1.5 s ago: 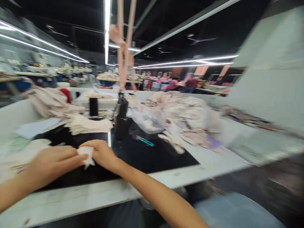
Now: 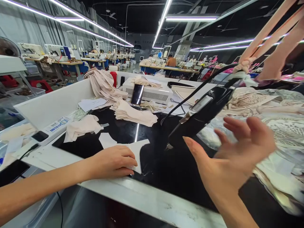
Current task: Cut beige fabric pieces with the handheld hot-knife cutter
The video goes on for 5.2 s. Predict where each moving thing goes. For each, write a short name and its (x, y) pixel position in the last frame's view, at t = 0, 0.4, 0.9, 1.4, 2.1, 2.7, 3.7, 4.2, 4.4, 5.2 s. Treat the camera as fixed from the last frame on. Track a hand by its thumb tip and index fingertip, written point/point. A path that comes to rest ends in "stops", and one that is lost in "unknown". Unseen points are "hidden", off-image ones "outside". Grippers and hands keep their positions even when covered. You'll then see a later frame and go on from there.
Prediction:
black handheld hot-knife cutter: (199, 115) (194, 113) (187, 128) (183, 130) (184, 131) (184, 131) (183, 131) (185, 128) (183, 129) (182, 130)
left hand: (134, 172)/(136, 168) (139, 172)/(135, 174) (136, 167)/(136, 173) (137, 167)/(137, 175) (138, 166)/(139, 168) (136, 166)/(140, 170) (136, 170)/(139, 172) stops
right hand: (185, 137)/(241, 116) (166, 118)/(184, 111) (160, 135)/(173, 127) (159, 140)/(171, 128) (157, 139)/(170, 128) (157, 139)/(170, 128) (157, 138)/(170, 128) (160, 135)/(174, 126) (157, 135)/(170, 127) (155, 136)/(168, 127)

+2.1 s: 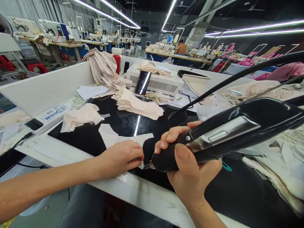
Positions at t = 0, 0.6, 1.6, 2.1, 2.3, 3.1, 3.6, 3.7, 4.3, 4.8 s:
black handheld hot-knife cutter: (224, 133) (224, 133) (222, 133) (228, 130) (222, 130) (220, 131) (225, 138) (247, 135) (240, 124) (233, 124)
beige fabric piece: (126, 141) (126, 141) (127, 142) (126, 141) (126, 141) (126, 141) (128, 144) (127, 147) (121, 157) (119, 155)
left hand: (140, 161)/(141, 163) (138, 161)/(143, 166) (139, 166)/(142, 167) (139, 166)/(142, 168) (138, 166)/(142, 168) (139, 166)/(143, 168) (134, 169)/(141, 165) (133, 174)/(139, 172) (151, 166)/(156, 163) (151, 164)/(156, 158)
right hand: (174, 139)/(190, 125) (173, 139)/(190, 125) (173, 137)/(190, 125) (179, 134)/(196, 123) (174, 134)/(190, 123) (170, 135)/(188, 124) (177, 142)/(192, 128) (186, 136)/(202, 125) (194, 121)/(209, 120) (189, 122)/(205, 120)

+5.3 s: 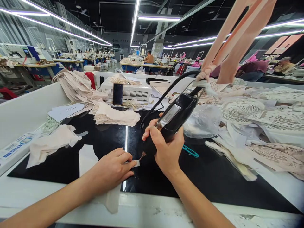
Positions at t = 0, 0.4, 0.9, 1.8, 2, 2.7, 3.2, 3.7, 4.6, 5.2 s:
black handheld hot-knife cutter: (172, 122) (171, 121) (171, 120) (174, 126) (173, 126) (176, 126) (176, 125) (166, 123) (172, 125) (168, 129)
left hand: (133, 172)/(137, 163) (133, 171)/(137, 163) (133, 171)/(137, 164) (133, 171)/(138, 165) (133, 171)/(138, 166) (127, 170)/(132, 169) (125, 168)/(130, 172) stops
right hand: (148, 125)/(160, 120) (146, 126)/(158, 121) (147, 126)/(158, 121) (150, 130)/(162, 125) (150, 130)/(161, 125) (149, 131)/(162, 125) (150, 131)/(162, 127) (142, 128)/(153, 123) (147, 130)/(158, 126) (142, 135)/(154, 128)

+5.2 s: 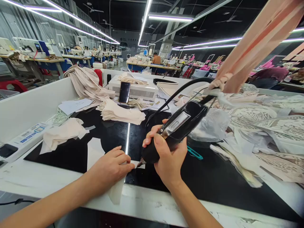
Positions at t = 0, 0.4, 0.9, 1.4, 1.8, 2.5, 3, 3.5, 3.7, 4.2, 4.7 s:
black handheld hot-knife cutter: (178, 128) (184, 129) (186, 133) (191, 139) (192, 142) (182, 127) (174, 126) (171, 125) stops
beige fabric piece: (108, 166) (108, 166) (108, 164) (108, 164) (108, 161) (113, 157) stops
left hand: (129, 165)/(134, 168) (130, 165)/(134, 168) (123, 168)/(130, 165) (122, 169)/(127, 171) (128, 179)/(126, 177) (128, 188)/(134, 172) (127, 185)/(133, 171) (125, 186)/(132, 172) (126, 186)/(132, 172) (125, 187)/(132, 173) (125, 184)/(132, 172)
right hand: (151, 132)/(163, 127) (157, 132)/(169, 125) (156, 136)/(168, 131) (156, 142)/(170, 139) (154, 145)/(170, 142) (153, 131)/(165, 127) (147, 129)/(158, 128) (144, 130)/(156, 127) (144, 130)/(156, 127) (146, 128)/(158, 127) (145, 127)/(156, 125)

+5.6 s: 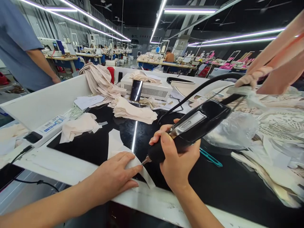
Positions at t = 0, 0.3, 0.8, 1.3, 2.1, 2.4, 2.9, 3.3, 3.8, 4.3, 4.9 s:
black handheld hot-knife cutter: (191, 128) (192, 127) (183, 123) (177, 119) (178, 122) (184, 122) (215, 133) (206, 132) (201, 131) stops
left hand: (136, 183)/(140, 168) (136, 188)/(140, 168) stops
right hand: (159, 130)/(174, 128) (160, 130)/(174, 126) (156, 124)/(168, 123) (152, 121)/(163, 120) (153, 128)/(169, 124) (160, 129)/(174, 126) (178, 136)/(189, 126) (170, 134)/(183, 124) (167, 135)/(179, 125) stops

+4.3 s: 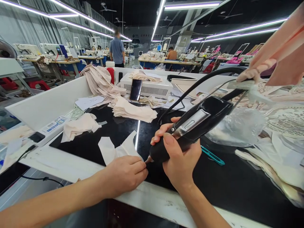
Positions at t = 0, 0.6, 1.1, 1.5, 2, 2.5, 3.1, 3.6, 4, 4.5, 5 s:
black handheld hot-knife cutter: (192, 126) (191, 127) (193, 121) (184, 118) (180, 118) (176, 115) (186, 125) (188, 125) (184, 121) (180, 119) (178, 121)
beige fabric piece: (122, 151) (120, 149) (120, 148) (119, 148) (117, 149) (117, 149) (119, 163) (122, 161) (122, 161) (123, 160) (123, 164)
left hand: (143, 171)/(142, 175) (137, 166)/(142, 165) (135, 166)/(142, 165) (136, 168)/(142, 164) (136, 169)/(142, 164) (136, 169)/(143, 164) (142, 181)/(141, 172) (136, 175)/(138, 167) (135, 176)/(138, 167) (134, 176)/(138, 167) (140, 179)/(139, 166)
right hand: (160, 130)/(173, 122) (160, 130)/(172, 122) (162, 125)/(173, 119) (157, 121)/(167, 117) (155, 122)/(165, 115) (152, 119)/(163, 113) (155, 129)/(166, 120) (156, 129)/(166, 121) (154, 124)/(166, 117) (152, 121)/(164, 115) (150, 124)/(162, 117)

